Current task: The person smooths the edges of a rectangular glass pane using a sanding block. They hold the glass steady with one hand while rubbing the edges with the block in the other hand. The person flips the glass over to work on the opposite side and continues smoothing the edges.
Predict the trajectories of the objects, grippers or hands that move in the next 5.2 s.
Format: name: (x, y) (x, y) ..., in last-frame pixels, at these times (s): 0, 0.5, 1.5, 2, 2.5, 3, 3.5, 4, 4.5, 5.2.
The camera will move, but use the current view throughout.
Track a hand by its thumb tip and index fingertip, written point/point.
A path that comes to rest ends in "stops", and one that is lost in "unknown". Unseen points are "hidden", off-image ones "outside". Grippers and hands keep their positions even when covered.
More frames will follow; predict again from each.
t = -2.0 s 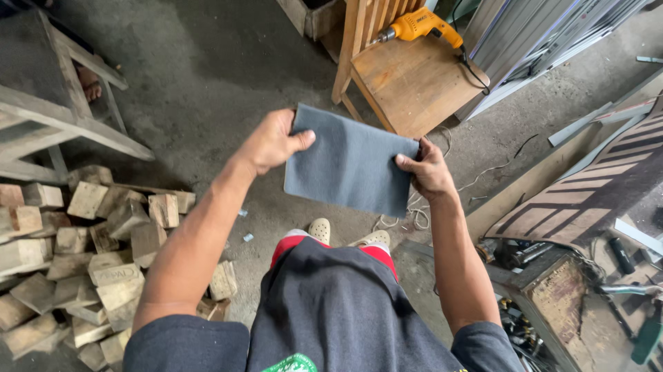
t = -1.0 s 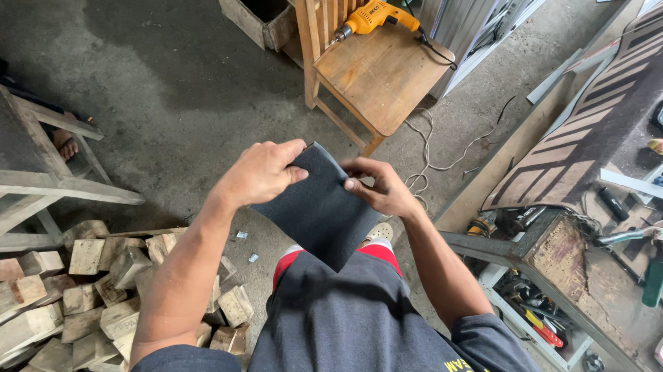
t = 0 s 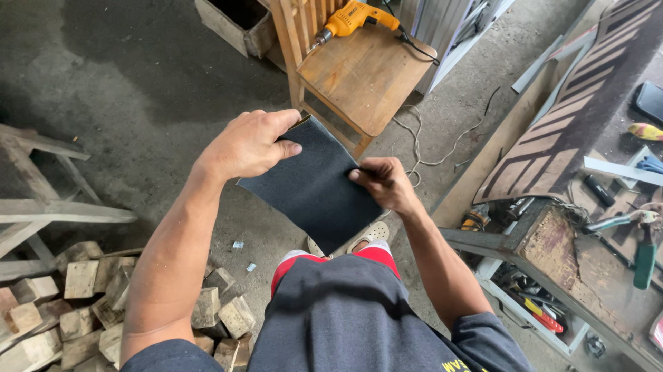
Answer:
dark gray sandpaper sheet: (311, 186) (308, 175) (261, 169) (258, 175) (278, 209) (310, 231) (339, 259) (380, 265) (374, 296) outside
left hand: (300, 148)/(287, 135) (288, 141)/(288, 131) (229, 152)/(234, 145) (238, 160)/(235, 151) (265, 188)/(250, 161) (302, 218)/(302, 210) (336, 227)/(337, 230) (380, 246)/(381, 237) (397, 278)/(413, 268) (521, 344)/(525, 332)
right hand: (350, 176)/(354, 180) (375, 189)/(373, 187) (310, 88)/(292, 90) (233, 139)/(231, 114) (261, 153)/(261, 135) (341, 215)/(340, 213) (375, 227)/(372, 228) (399, 270)/(405, 264) (378, 321)/(386, 315) outside

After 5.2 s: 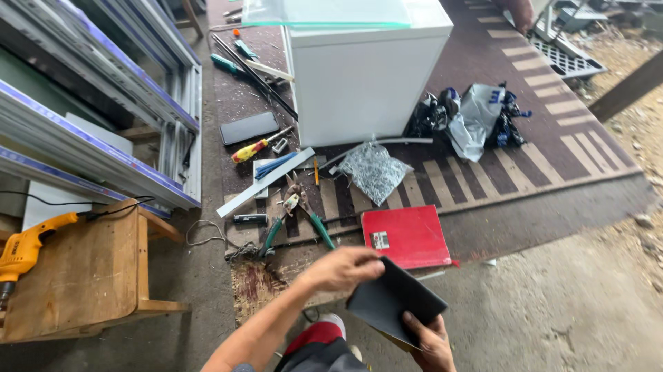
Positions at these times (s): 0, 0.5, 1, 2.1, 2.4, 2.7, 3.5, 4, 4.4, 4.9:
dark gray sandpaper sheet: (397, 300) (447, 286) (485, 276) outside outside (555, 359) (550, 309) (552, 294) (545, 295) (514, 299)
rectangular clear glass pane: (311, 10) (311, 10) (342, 1) (564, 218) (534, 236) (529, 238) (545, 237) (533, 240) stops
left hand: (375, 258)/(377, 249) outside/(282, 31) (283, 4)/(291, 10) (482, 226)/(486, 220) (499, 251)/(502, 248) (490, 257)/(486, 254) (508, 259)/(497, 236) (524, 238)/(528, 219) (520, 236)/(523, 216) (523, 235)/(524, 215)

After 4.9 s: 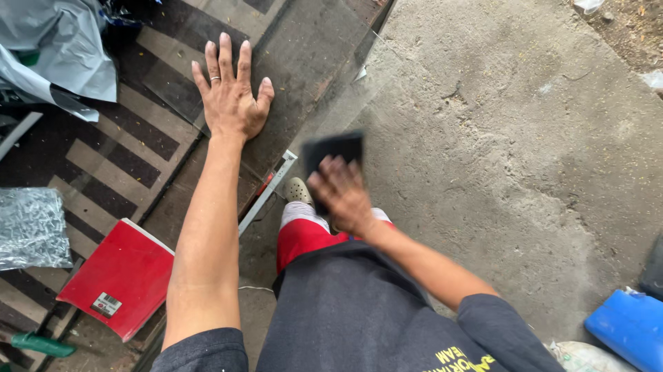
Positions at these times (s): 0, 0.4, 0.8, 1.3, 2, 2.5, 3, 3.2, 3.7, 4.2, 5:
dark gray sandpaper sheet: (334, 167) (312, 181) (299, 187) (351, 134) (389, 99) (383, 110) (384, 98) (382, 108) (391, 97) (346, 178) (345, 138)
rectangular clear glass pane: (278, 91) (276, 94) (271, 85) (273, 81) (272, 77) (274, 69) (283, 69) (284, 71) (280, 72) (284, 57) (286, 61)
left hand: (267, 83)/(245, 42) (265, 81)/(245, 41) (264, 76)/(244, 37) (264, 71)/(241, 32) (270, 87)/(249, 44) (272, 87)/(251, 43) (274, 85)/(252, 41) (275, 86)/(254, 42) (275, 84)/(252, 40) (276, 67)/(246, 25) (284, 76)/(248, 41)
right hand: (339, 181)/(327, 160) (316, 190)/(302, 177) (310, 196)/(291, 180) (330, 169)/(322, 143) (367, 144)/(364, 112) (374, 138)/(372, 103) (354, 159)/(352, 122) (367, 143)/(368, 108) (366, 150)/(367, 106) (365, 188)/(357, 171) (370, 143)/(343, 137)

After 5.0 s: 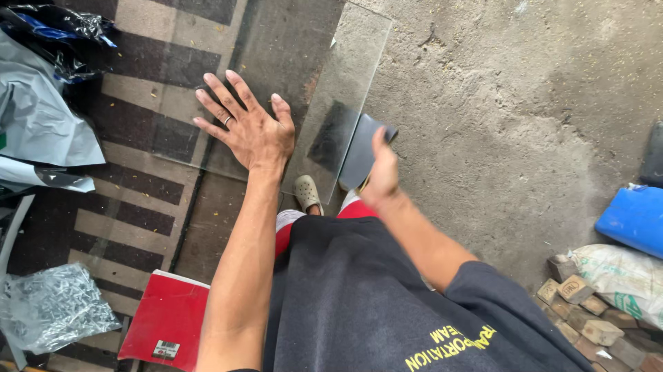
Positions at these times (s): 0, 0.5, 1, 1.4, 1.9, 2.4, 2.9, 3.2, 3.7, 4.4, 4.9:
dark gray sandpaper sheet: (350, 145) (343, 171) (325, 203) (331, 173) (346, 125) (365, 90) (373, 42) (380, 43) (385, 73) (394, 91) (375, 111)
rectangular clear glass pane: (271, 85) (267, 98) (266, 99) (274, 104) (268, 99) (264, 92) (258, 97) (264, 107) (262, 112) (262, 113) (264, 107)
left hand: (274, 100)/(227, 75) (288, 102)/(245, 70) (282, 102)/(234, 75) (281, 101)/(239, 75) (283, 105)/(242, 74) (286, 114)/(246, 82) (282, 118)/(242, 85) (283, 116)/(245, 83) (289, 131)/(258, 93) stops
right hand: (377, 145)/(347, 143) (372, 158)/(340, 152) (362, 173)/(344, 163) (357, 163)/(326, 164) (384, 96)/(352, 102) (414, 50)/(371, 47) (393, 52)/(380, 65) (394, 67)/(388, 71) (424, 84)/(391, 74) (391, 116)/(399, 76) (382, 93)/(375, 109)

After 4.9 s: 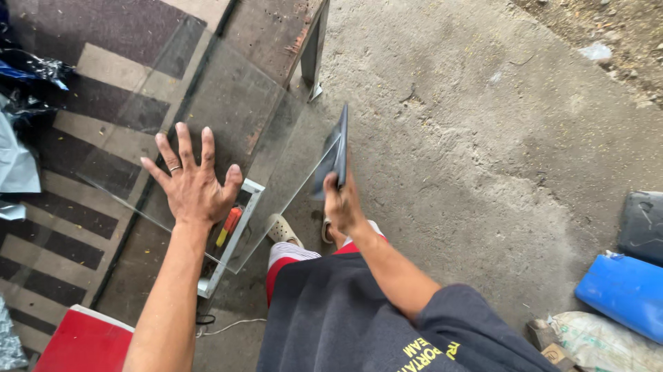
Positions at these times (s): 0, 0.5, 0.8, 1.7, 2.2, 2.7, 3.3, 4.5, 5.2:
dark gray sandpaper sheet: (335, 153) (341, 139) (342, 149) (341, 138) (330, 135) (276, 244) (289, 169) (302, 126) (315, 104)
rectangular clear glass pane: (212, 143) (214, 143) (215, 137) (209, 140) (203, 151) (196, 146) (175, 146) (184, 138) (185, 147)
left hand: (235, 165)/(208, 125) (238, 167)/(211, 128) (239, 165)/(211, 124) (235, 162)/(208, 122) (233, 167)/(207, 124) (219, 132)/(190, 95) (211, 131)/(177, 95) (199, 127)/(166, 94) (199, 140)/(167, 107)
right hand: (339, 137)/(336, 151) (351, 163)/(349, 160) (361, 165)/(355, 161) (335, 156)/(348, 120) (333, 158)/(331, 122) (289, 254)/(308, 221) (293, 205)/(274, 186) (293, 175)/(275, 151) (307, 148)/(297, 117)

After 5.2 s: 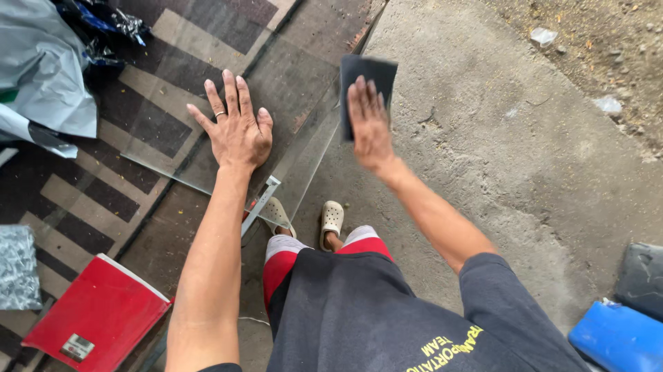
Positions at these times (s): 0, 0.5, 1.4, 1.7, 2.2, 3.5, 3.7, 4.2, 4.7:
dark gray sandpaper sheet: (367, 95) (335, 157) (345, 158) (352, 139) (307, 205) (302, 219) (313, 205) (339, 159) (366, 158)
rectangular clear glass pane: (243, 116) (243, 120) (244, 133) (247, 138) (240, 132) (249, 128) (252, 130) (259, 126) (260, 146)
left hand: (258, 111)/(235, 77) (260, 108)/(235, 73) (269, 140)/(249, 102) (270, 143)/(250, 106) (266, 137)/(244, 100) (273, 137)/(250, 99) (274, 135)/(253, 98) (274, 140)/(255, 101) (279, 158)/(266, 118)
right hand: (351, 135)/(349, 104) (336, 164)/(332, 136) (378, 136)/(368, 126) (394, 115)/(362, 112) (353, 171)/(329, 166) (340, 198)/(332, 190) (347, 194)/(334, 182) (381, 135)/(362, 128) (382, 164)/(374, 155)

